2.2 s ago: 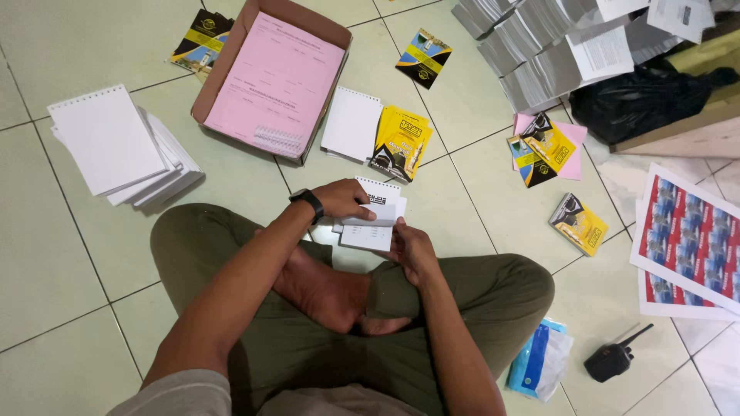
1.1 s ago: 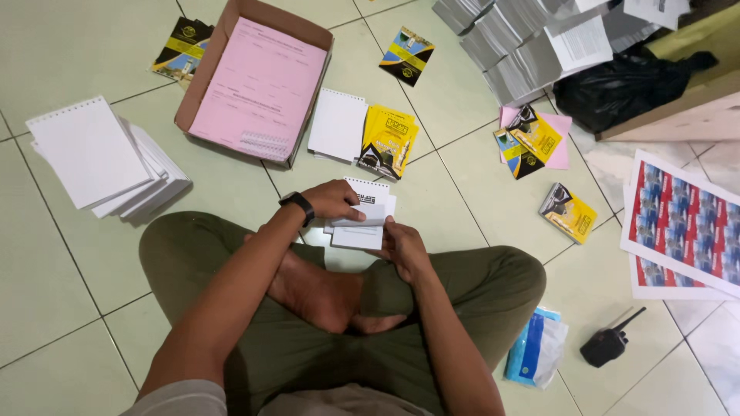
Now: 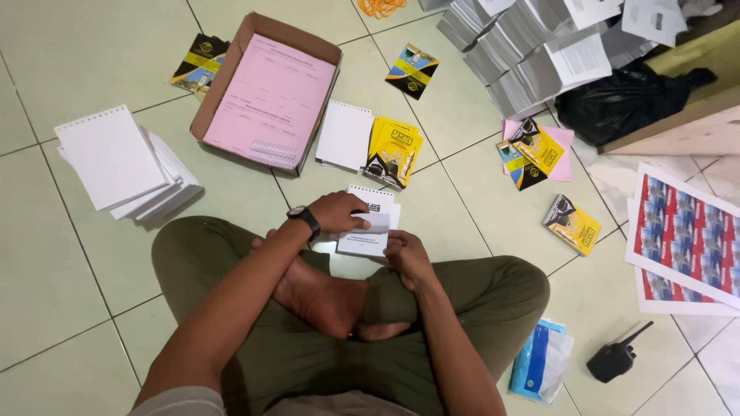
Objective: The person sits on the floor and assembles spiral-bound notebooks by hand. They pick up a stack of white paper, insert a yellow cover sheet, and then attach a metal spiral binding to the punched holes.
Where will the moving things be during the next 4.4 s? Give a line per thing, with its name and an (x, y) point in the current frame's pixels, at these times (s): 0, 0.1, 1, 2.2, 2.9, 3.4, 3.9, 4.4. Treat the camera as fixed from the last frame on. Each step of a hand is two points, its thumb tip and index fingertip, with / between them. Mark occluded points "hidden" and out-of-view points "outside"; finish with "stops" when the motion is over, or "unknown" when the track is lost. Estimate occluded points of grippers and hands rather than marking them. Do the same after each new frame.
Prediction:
left hand: (369, 226)/(370, 219) (370, 226)/(371, 219) (369, 226)/(369, 220) (370, 242)/(386, 235) (370, 248)/(390, 232) (370, 244)/(382, 235) (366, 244)/(384, 233) (366, 239)/(387, 230)
right hand: (379, 251)/(381, 234) (381, 253)/(382, 234) (379, 245)/(381, 235) (386, 233)/(385, 233) (384, 231)/(383, 231) (387, 238)/(384, 231) (381, 238)/(386, 233) (383, 240)/(394, 222)

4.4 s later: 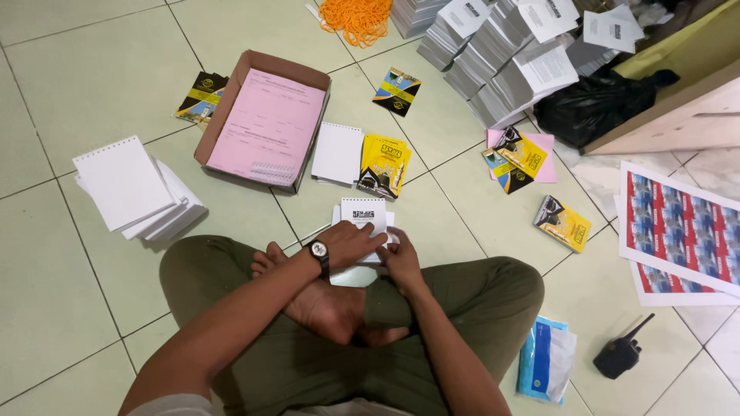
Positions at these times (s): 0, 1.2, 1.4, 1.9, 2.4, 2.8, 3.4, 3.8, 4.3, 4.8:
yellow cover sheet: (383, 166) (383, 166) (383, 166) (383, 166) (383, 166) (383, 166) (383, 166) (384, 164) (321, 181) (289, 185)
left hand: (361, 247)/(380, 236) (351, 242)/(332, 213) (364, 247)/(347, 222) (354, 224)/(342, 206) (344, 228)/(317, 217) (342, 235)/(326, 222) (344, 229)/(326, 216) (344, 228)/(323, 214) (316, 185)/(312, 180) (286, 187)/(282, 184)
right hand: (378, 246)/(388, 230) (345, 276)/(360, 236) (351, 263)/(366, 239) (380, 239)/(391, 229) (385, 230)/(407, 230) (374, 228)/(387, 226) (389, 186)/(409, 189) (398, 183)/(409, 184) (352, 189)/(357, 207) (337, 182)/(331, 169)

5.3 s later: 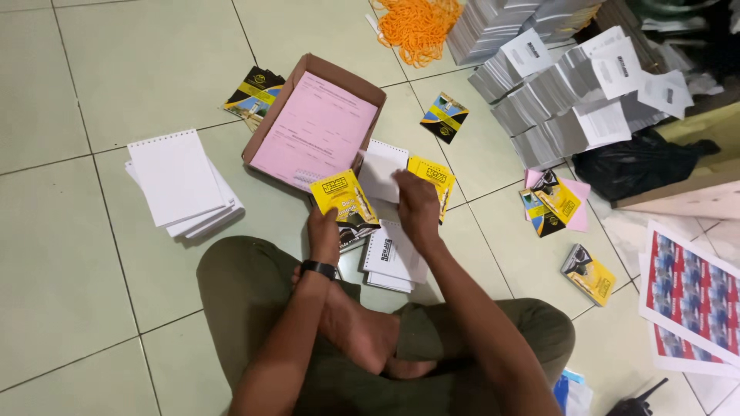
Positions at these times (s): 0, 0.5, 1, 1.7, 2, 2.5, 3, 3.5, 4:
stack of white punched pages: (395, 253) (395, 253) (392, 264) (400, 262) (419, 255) (412, 247) (409, 247) (398, 241) (279, 200)
yellow cover sheet: (345, 208) (360, 211) (400, 231) (407, 234) (451, 236) hidden hidden hidden hidden
blank white punched sheet: (383, 171) (386, 226) (401, 260) (403, 261) (420, 255) (413, 250) (410, 250) (399, 241) (279, 200)
left hand: (338, 206)/(335, 200) (381, 222)/(371, 204) (368, 249)/(354, 234) (384, 264)/(383, 240) (410, 256)/(403, 223) (415, 253)/(395, 220) (401, 251)/(398, 235) (396, 242)/(384, 227) (272, 201)/(248, 191)
right hand: (400, 184)/(391, 178) (400, 236)/(411, 206) (415, 250)/(402, 229) (411, 256)/(410, 230) (437, 258)/(440, 241) (421, 258)/(427, 254) (417, 257)/(421, 254) (406, 257)/(411, 244) (327, 170)/(321, 154)

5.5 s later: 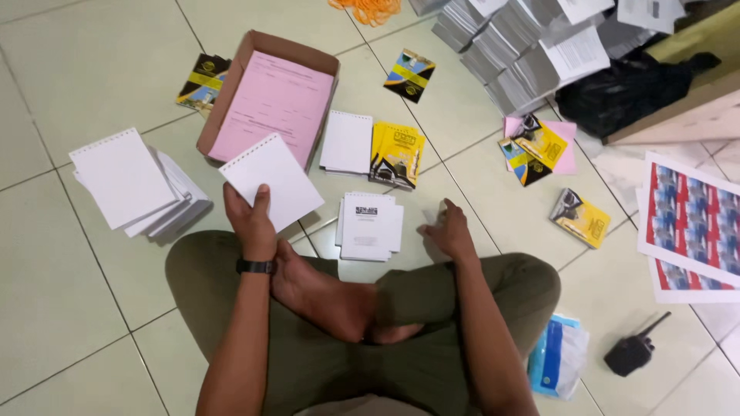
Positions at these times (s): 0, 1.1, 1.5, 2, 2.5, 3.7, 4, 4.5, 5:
stack of white punched pages: (272, 183) (346, 208) (345, 209) (355, 215) (375, 233) (382, 249) (382, 253) (380, 249) (375, 251)
blank white punched sheet: (272, 183) (346, 208) (345, 209) (355, 215) (375, 233) (382, 249) (382, 253) (380, 249) (375, 251)
metal spiral binding: (441, 213) (442, 213) (442, 209) (445, 210) (413, 200) (393, 210) (387, 212) stops
left hand: (265, 182)/(249, 173) (337, 208)/(328, 200) (336, 207)/(327, 198) (348, 212)/(336, 199) (368, 224)/(365, 212) (379, 239)/(380, 217) stops
right hand: (423, 227)/(447, 201) (429, 213)/(440, 202) (440, 218)/(455, 211) (447, 217)/(453, 210) (421, 202)/(416, 185) (389, 222)/(389, 206) (376, 214)/(379, 207) stops

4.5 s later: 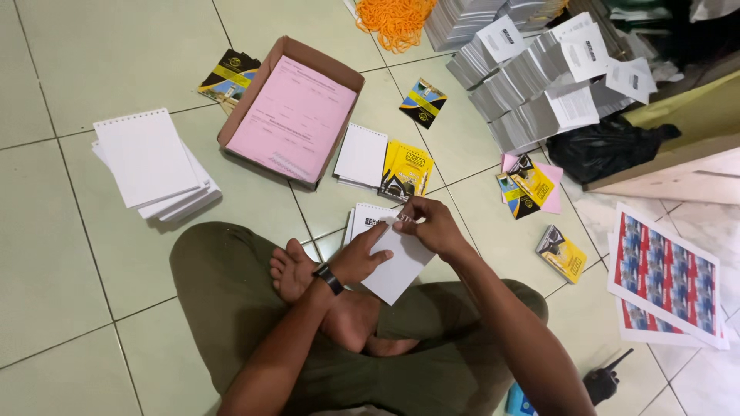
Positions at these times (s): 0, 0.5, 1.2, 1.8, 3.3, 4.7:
right hand: (395, 225)/(400, 219) (401, 225)/(405, 221) (403, 227)/(413, 224) (412, 231)/(418, 229) (423, 232)/(430, 231) (417, 239)/(426, 238)

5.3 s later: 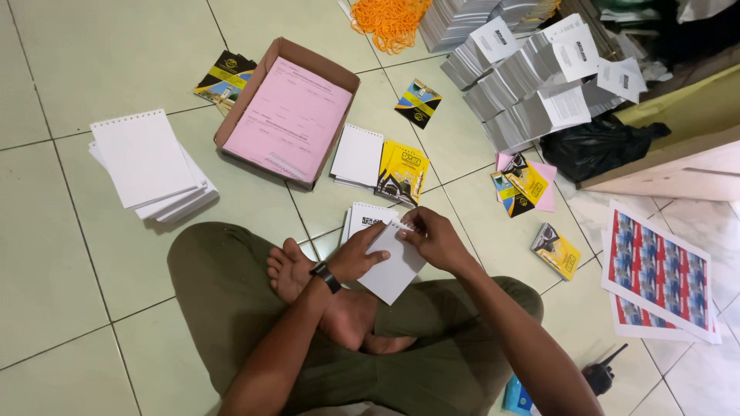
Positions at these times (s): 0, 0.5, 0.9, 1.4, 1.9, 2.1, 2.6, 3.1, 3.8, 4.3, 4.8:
stack of white punched pages: (390, 263) (396, 268) (394, 270) (393, 271) (393, 268) (394, 262) (391, 225) (380, 226) (142, 144) (118, 148) (134, 156)
blank white punched sheet: (390, 263) (396, 268) (394, 270) (393, 271) (393, 268) (394, 262) (391, 225) (380, 226) (142, 144) (118, 148) (134, 156)
metal spiral binding: (405, 226) (414, 236) (413, 236) (411, 236) (404, 230) (410, 226) (398, 201) (385, 206) (111, 94) (97, 115) (109, 119)
pile of white spiral notebooks: (151, 165) (151, 165) (151, 165) (151, 165) (151, 165) (151, 165) (151, 165) (151, 165) (151, 165) (130, 166) (137, 164)
left hand: (389, 253)/(393, 232) (392, 258)/(401, 237) (393, 259)/(401, 237) (391, 262)/(398, 242) (391, 257)/(398, 237) (388, 252)/(394, 227) (380, 223)/(376, 205) (363, 228)/(359, 219) (161, 150)/(99, 126) (127, 140)/(111, 141) (225, 168)/(205, 159)
right hand: (401, 234)/(406, 224) (413, 241)/(412, 242) (418, 242)/(420, 248) (410, 246)/(416, 238) (395, 230)/(401, 227) (402, 235)/(409, 232) (402, 233)/(416, 195) (384, 233)/(388, 219) (171, 159)/(181, 126) (122, 152)/(153, 119) (332, 161)/(337, 146)

